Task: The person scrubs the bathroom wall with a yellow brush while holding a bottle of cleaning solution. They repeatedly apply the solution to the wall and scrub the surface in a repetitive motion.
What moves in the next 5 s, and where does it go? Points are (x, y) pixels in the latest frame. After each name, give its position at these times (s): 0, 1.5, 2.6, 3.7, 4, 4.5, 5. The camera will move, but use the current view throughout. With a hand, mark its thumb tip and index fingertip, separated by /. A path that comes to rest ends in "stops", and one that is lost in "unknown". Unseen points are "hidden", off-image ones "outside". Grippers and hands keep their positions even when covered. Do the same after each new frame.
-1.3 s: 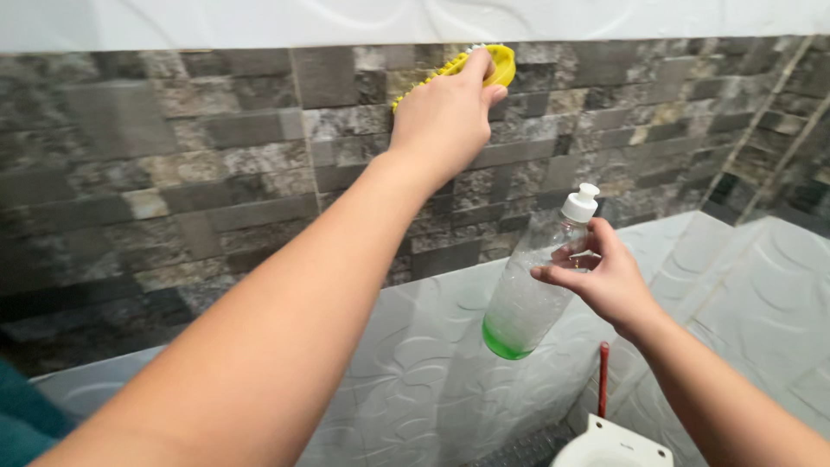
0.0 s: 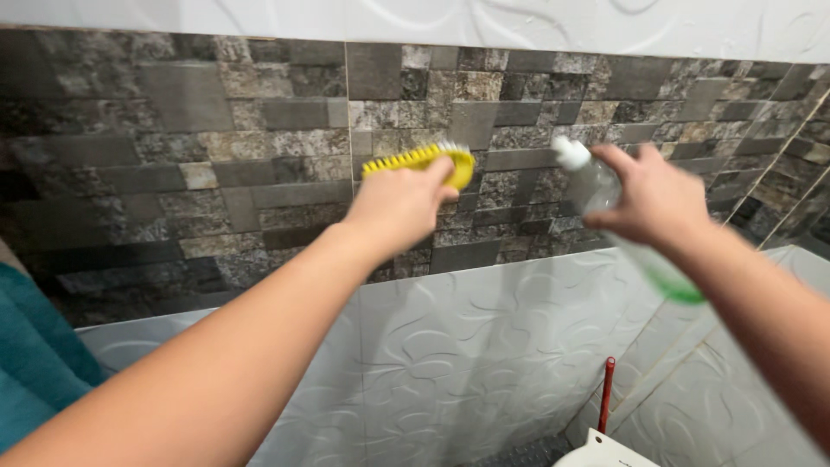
yellow scrub brush: (421, 166) (453, 157) (514, 127) (428, 191) (397, 159) (355, 250) (341, 135)
clear bottle of green cleaning solution: (629, 226) (607, 173) (601, 318) (546, 305) (535, 286) (510, 284) (495, 276)
left hand: (454, 191)/(441, 179) (480, 185)/(477, 167) (548, 152)/(547, 126) (462, 215)/(448, 202) (431, 177)/(418, 169) (380, 271)/(370, 262) (366, 157)/(357, 151)
right hand: (587, 222)/(598, 152) (569, 146)/(593, 68) (603, 293)/(631, 260) (548, 285)/(575, 243) (537, 267)/(563, 225) (514, 264)/(538, 224) (497, 259)/(523, 219)

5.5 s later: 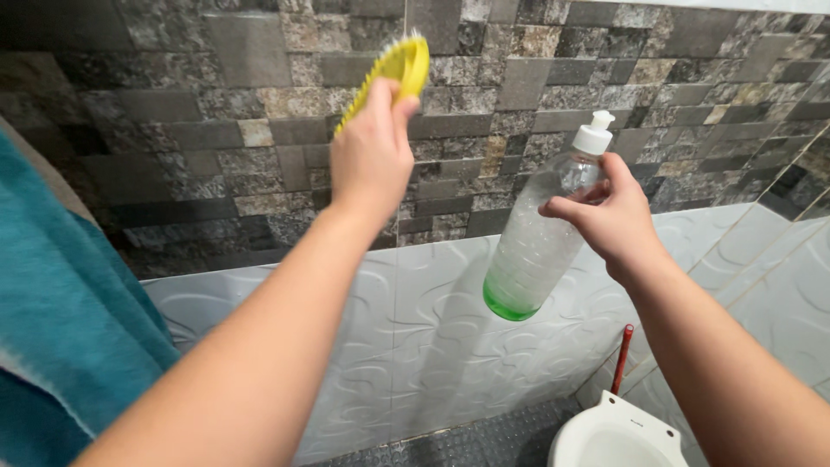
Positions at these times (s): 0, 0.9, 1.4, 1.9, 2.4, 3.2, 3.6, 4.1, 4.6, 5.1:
yellow scrub brush: (384, 84) (346, 141) (379, 189) (404, 154) (356, 265) (350, 292) (424, 240) (365, 296) (467, 260) (439, 293)
clear bottle of green cleaning solution: (542, 226) (509, 222) (496, 246) (513, 252) (512, 265) (521, 279) (539, 281) (541, 285) (598, 296) (628, 270)
left hand: (408, 103)/(399, 98) (371, 159)/(361, 152) (410, 214)/(399, 205) (428, 173)/(420, 164) (376, 285)/(370, 279) (370, 313)/(369, 302) (445, 262)/(441, 247) (393, 325)/(387, 297) (500, 290)/(486, 260) (473, 320)/(459, 297)
right hand: (545, 208)/(574, 167) (508, 208)/(539, 162) (495, 229)/(528, 185) (511, 237)/(544, 189) (510, 250)/(543, 203) (520, 265)/(556, 217) (539, 266)/(574, 219) (542, 270)/(577, 227) (598, 282)/(637, 242) (628, 258)/(662, 222)

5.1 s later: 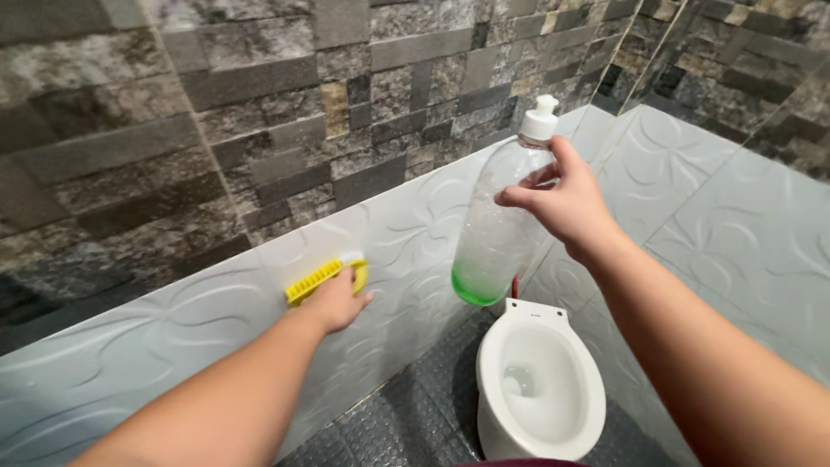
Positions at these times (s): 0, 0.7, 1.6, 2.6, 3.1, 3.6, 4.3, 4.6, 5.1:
yellow scrub brush: (326, 280) (422, 219) (444, 209) (435, 233) (311, 314) (245, 345) (323, 274) (254, 326) (365, 243)
clear bottle of green cleaning solution: (503, 210) (583, 201) (623, 204) (644, 203) (553, 207) (490, 237) (469, 250) (449, 251) (493, 239)
left hand: (371, 297)/(351, 276) (458, 237)/(438, 212) (476, 227)/(460, 203) (466, 252)/(452, 231) (345, 338)/(332, 315) (289, 367)/(275, 345) (363, 294)/(348, 269) (297, 348)/(286, 328) (404, 264)/(388, 243)
right hand: (501, 198)/(524, 149) (584, 190)/(608, 145) (622, 194)/(649, 151) (642, 194)/(665, 152) (552, 199)/(567, 157) (486, 229)/(503, 180) (465, 241)/(488, 188) (444, 242)/(466, 187) (489, 233)/(513, 181)

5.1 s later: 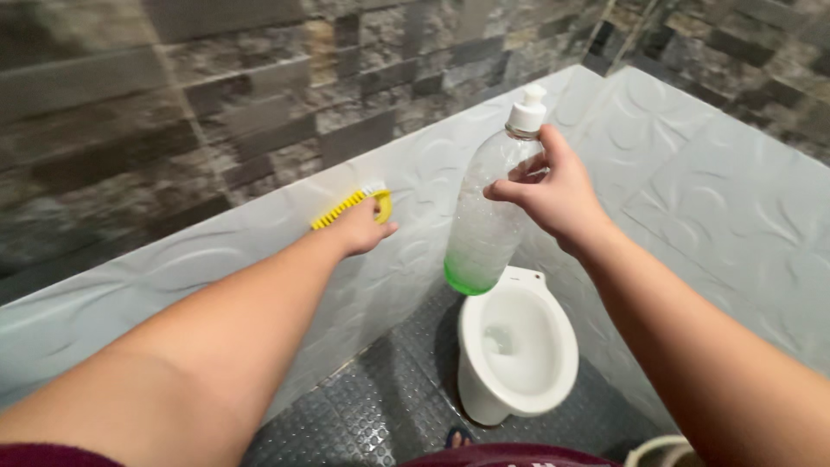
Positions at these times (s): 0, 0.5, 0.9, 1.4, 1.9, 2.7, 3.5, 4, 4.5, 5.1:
yellow scrub brush: (353, 208) (329, 268) (411, 219) (386, 252) (482, 152) (467, 111) (447, 85) (396, 168) (474, 47) (485, 48)
clear bottle of green cleaning solution: (493, 200) (536, 186) (590, 163) (597, 165) (602, 158) (564, 166) (555, 163) (566, 162) (565, 149) (577, 139)
left hand: (393, 228)/(375, 207) (368, 289)/(351, 272) (447, 238)/(427, 221) (419, 272)/(402, 255) (514, 171)/(494, 152) (501, 123)/(480, 103) (478, 95)/(454, 81) (437, 181)/(417, 165) (508, 53)/(482, 34) (522, 58)/(495, 33)
right hand: (490, 193)/(513, 139) (535, 179)/(555, 129) (590, 158)/(612, 113) (597, 162)/(618, 120) (603, 157)/(626, 116) (563, 162)/(590, 118) (555, 157)/(583, 109) (567, 155)/(593, 106) (567, 141)/(596, 91) (579, 130)/(607, 81)

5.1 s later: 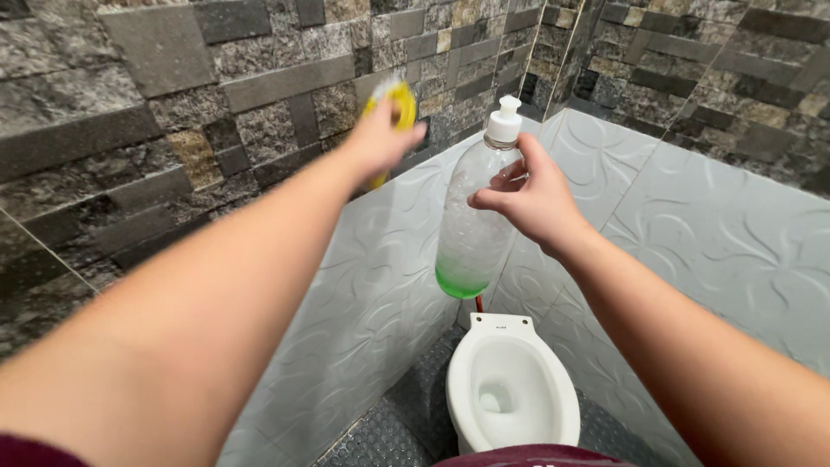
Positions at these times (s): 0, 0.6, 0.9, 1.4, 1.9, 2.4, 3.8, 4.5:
yellow scrub brush: (388, 125) (368, 202) (388, 118) (408, 156) (394, 125) (446, 100) (454, 69) (445, 156)
clear bottle of green cleaning solution: (477, 208) (497, 206) (486, 200) (522, 201) (519, 187) (527, 182) (485, 185) (513, 190)
left hand: (423, 130)/(396, 109) (402, 209)/(381, 193) (421, 119)/(395, 103) (440, 161)/(417, 143) (428, 126)/(401, 113) (479, 95)/(455, 80) (491, 67)/(463, 48) (478, 162)/(459, 144)
right hand: (474, 201)/(495, 147) (494, 199)/(513, 147) (483, 193)/(499, 142) (522, 195)/(538, 143) (518, 184)/(531, 127) (526, 178)/(547, 123) (481, 179)/(504, 136) (507, 185)/(531, 137)

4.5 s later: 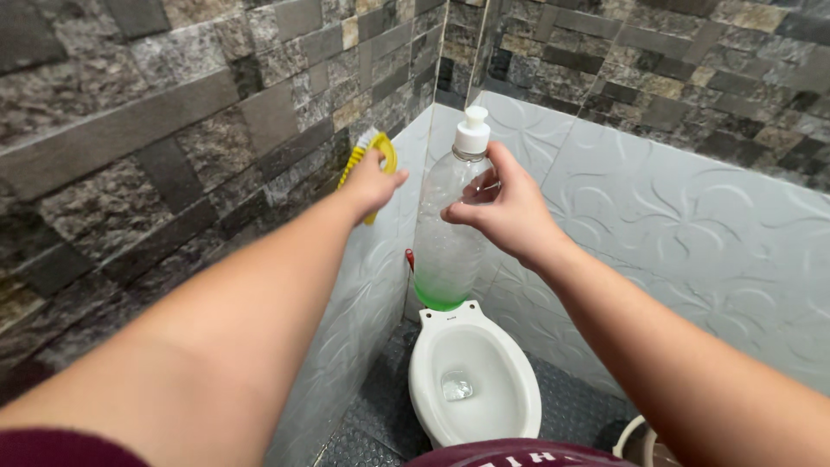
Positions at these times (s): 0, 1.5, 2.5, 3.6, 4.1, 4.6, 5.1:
yellow scrub brush: (367, 170) (371, 67) (353, 97) (301, 132) (327, 122) (242, 181) (279, 132)
clear bottle of green cleaning solution: (454, 218) (444, 221) (441, 219) (432, 220) (451, 217) (462, 227) (443, 236)
left hand: (405, 174)/(381, 153) (413, 68)/(384, 47) (402, 96)/(365, 72) (349, 143)/(315, 116) (374, 116)/(344, 102) (278, 196)/(258, 181) (311, 142)/(291, 120)
right hand: (447, 215)/(466, 154) (439, 218)/(458, 162) (436, 215)/(453, 150) (428, 214)/(445, 152) (449, 214)/(462, 147) (460, 222)/(466, 158) (441, 231)/(444, 164)

